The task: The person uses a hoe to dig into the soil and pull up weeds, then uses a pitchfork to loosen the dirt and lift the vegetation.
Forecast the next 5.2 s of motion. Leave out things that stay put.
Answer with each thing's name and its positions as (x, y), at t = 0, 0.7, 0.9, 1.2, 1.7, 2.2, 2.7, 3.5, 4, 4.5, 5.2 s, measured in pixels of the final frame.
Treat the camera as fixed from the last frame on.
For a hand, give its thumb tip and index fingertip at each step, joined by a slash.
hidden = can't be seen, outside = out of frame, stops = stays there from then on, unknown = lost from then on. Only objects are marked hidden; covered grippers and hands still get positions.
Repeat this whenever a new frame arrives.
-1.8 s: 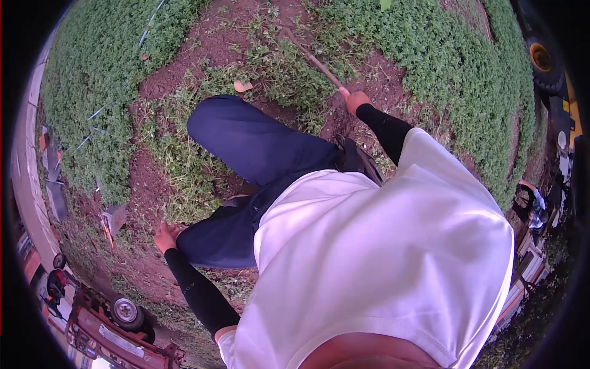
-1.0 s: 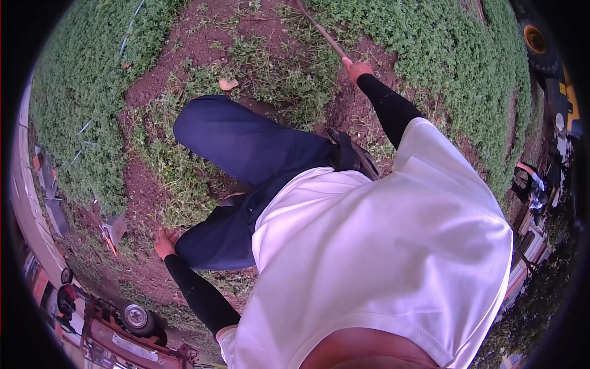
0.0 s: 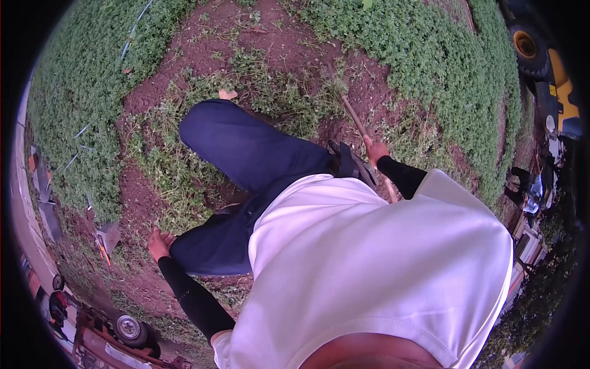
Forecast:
wooden-handled hoe: (356, 120) (267, 55) (245, 51) (265, 81) (298, 100) (288, 90) (239, 49) (300, 80) (290, 81) (350, 128) (383, 156)
pile of uprooted weeds: (281, 92) (281, 92) (281, 92) (281, 92) (281, 92) (281, 92) (281, 92) (281, 92) (281, 92) (299, 99) (323, 107)
left hand: (156, 227)/(160, 228) (150, 245)/(156, 244) (151, 256)/(156, 254) (155, 259)/(161, 257) (153, 253)/(158, 251) (156, 254)/(162, 254) (155, 248)/(162, 248) (156, 242)/(162, 242) (156, 246)/(163, 246) stops
right hand: (365, 136)/(372, 152) (283, 68)/(301, 76) (260, 59)/(276, 67) (284, 95)/(298, 95) (318, 114)/(330, 123) (309, 103)/(321, 117) (253, 58)/(268, 68) (315, 95)/(327, 111) (307, 95)/(318, 108) (372, 150)/(382, 158) (402, 172)/(415, 178)

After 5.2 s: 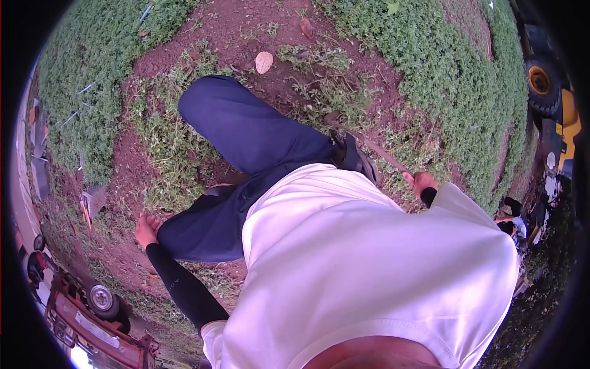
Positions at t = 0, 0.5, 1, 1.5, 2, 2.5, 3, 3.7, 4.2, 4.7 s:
wooden-handled hoe: (385, 156) (326, 100) (374, 151) (359, 95) (392, 151) (372, 144) (378, 140) (413, 172) (377, 146) (341, 82)
pile of uprooted weeds: (334, 97) (324, 92) (319, 97) (325, 106) (325, 106) (347, 114) (375, 127) (399, 138) (400, 128) (400, 128)
right hand: (402, 174)/(414, 183) (347, 118)/(357, 132) (388, 171)/(396, 185) (369, 121)/(374, 141) (400, 177)/(403, 191) (392, 164)/(404, 173) (395, 164)/(403, 176) (427, 191)/(435, 202) (387, 163)/(394, 178) (355, 106)/(363, 126)

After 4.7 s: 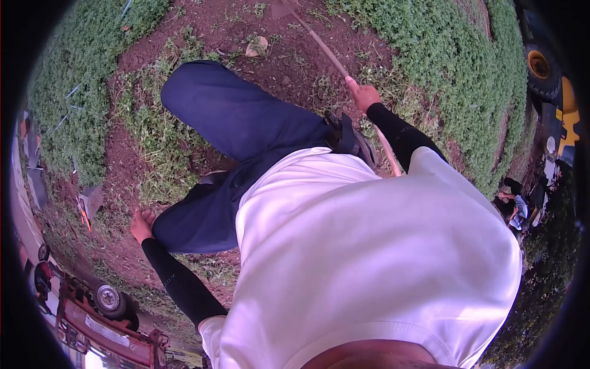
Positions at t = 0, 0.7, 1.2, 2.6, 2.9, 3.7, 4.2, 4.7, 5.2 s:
wooden-handled hoe: (333, 59) (365, 134) (275, 30) (358, 89) (354, 59) (241, 36) (268, 63) (218, 56) (218, 76)
left hand: (136, 208)/(142, 208) (136, 204)/(141, 205) (134, 210)/(141, 211) (134, 208)/(141, 208) (136, 212)/(141, 212) (142, 235)/(149, 234) (150, 248)/(158, 246) (149, 248)/(155, 246) (153, 262)/(158, 259)
right hand: (349, 83)/(358, 104) (382, 155)/(391, 167) (292, 45)/(308, 62) (371, 111)/(377, 126) (365, 76)/(370, 98) (264, 46)/(283, 52) (289, 71)/(308, 75) (244, 60)/(265, 65) (224, 74)/(237, 56)

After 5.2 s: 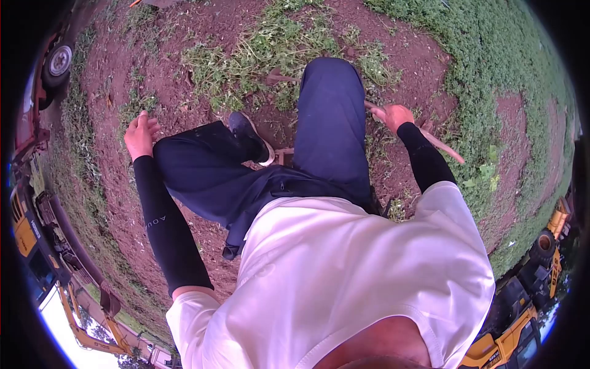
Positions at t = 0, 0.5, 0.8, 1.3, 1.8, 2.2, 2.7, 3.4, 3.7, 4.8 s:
wooden-handled hoe: (368, 105) (414, 141) (398, 85) (392, 193) (386, 155) (396, 175) (389, 164) (377, 100) (381, 159) (396, 199)
left hand: (144, 112)/(148, 116) (153, 98)/(156, 102) (157, 98)/(159, 102) (171, 81)/(172, 88) (165, 93)/(167, 98) (170, 86)/(170, 92) (170, 87)/(170, 93) (167, 92)/(168, 99) (171, 89)/(170, 95) (175, 82)/(174, 88)
right hand: (375, 113)/(389, 115) (421, 168)/(421, 180) (401, 111)/(397, 126) (389, 219)/(385, 230) (394, 180)/(394, 193) (398, 202)/(396, 213) (390, 192)/(387, 204) (381, 125)/(379, 139) (382, 187)/(380, 199) (388, 224)/(380, 233)

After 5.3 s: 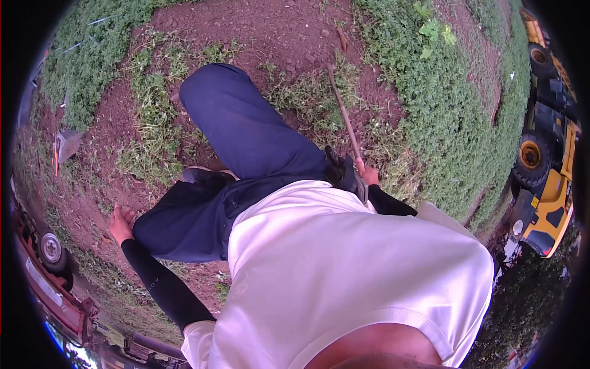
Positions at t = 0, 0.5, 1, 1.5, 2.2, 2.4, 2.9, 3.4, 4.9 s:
wooden-handled hoe: (350, 132) (328, 108) (385, 179) (326, 101) (230, 52) (153, 45) (238, 75) (212, 49) (181, 85)
left hand: (117, 204)/(122, 206) (117, 206)/(122, 207) (117, 203)/(122, 204) (118, 208)/(123, 208) (114, 238)/(115, 234) (122, 252)/(123, 248) (129, 256)/(129, 252) (128, 256)/(129, 251) (124, 249)/(125, 245)
right hand: (359, 160)/(360, 173) (345, 136)/(352, 148) (398, 204)/(405, 215) (346, 130)/(355, 141) (258, 66)/(277, 73) (169, 49)/(190, 54) (268, 81)/(289, 86) (235, 57)/(255, 62) (203, 85)/(226, 85)

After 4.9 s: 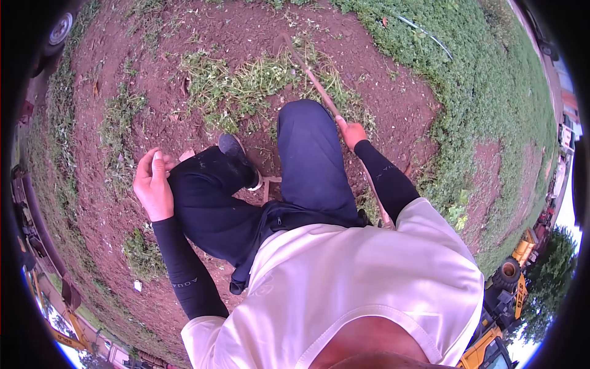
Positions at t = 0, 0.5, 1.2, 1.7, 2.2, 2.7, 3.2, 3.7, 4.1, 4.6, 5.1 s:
wooden-handled hoe: (324, 95) (386, 175) (298, 37) (337, 52) (292, 26) (324, 57) (311, 54) (294, 33) (298, 48) (295, 36) (327, 69)
right hand: (340, 119)/(345, 134) (387, 201)/(386, 212) (310, 49)/(321, 60) (345, 71)/(350, 85) (302, 39)/(312, 50) (333, 76)/(340, 91) (318, 68)/(328, 83) (304, 49)/(311, 68) (307, 66)/(310, 88) (306, 54)/(313, 70) (335, 91)/(340, 106)

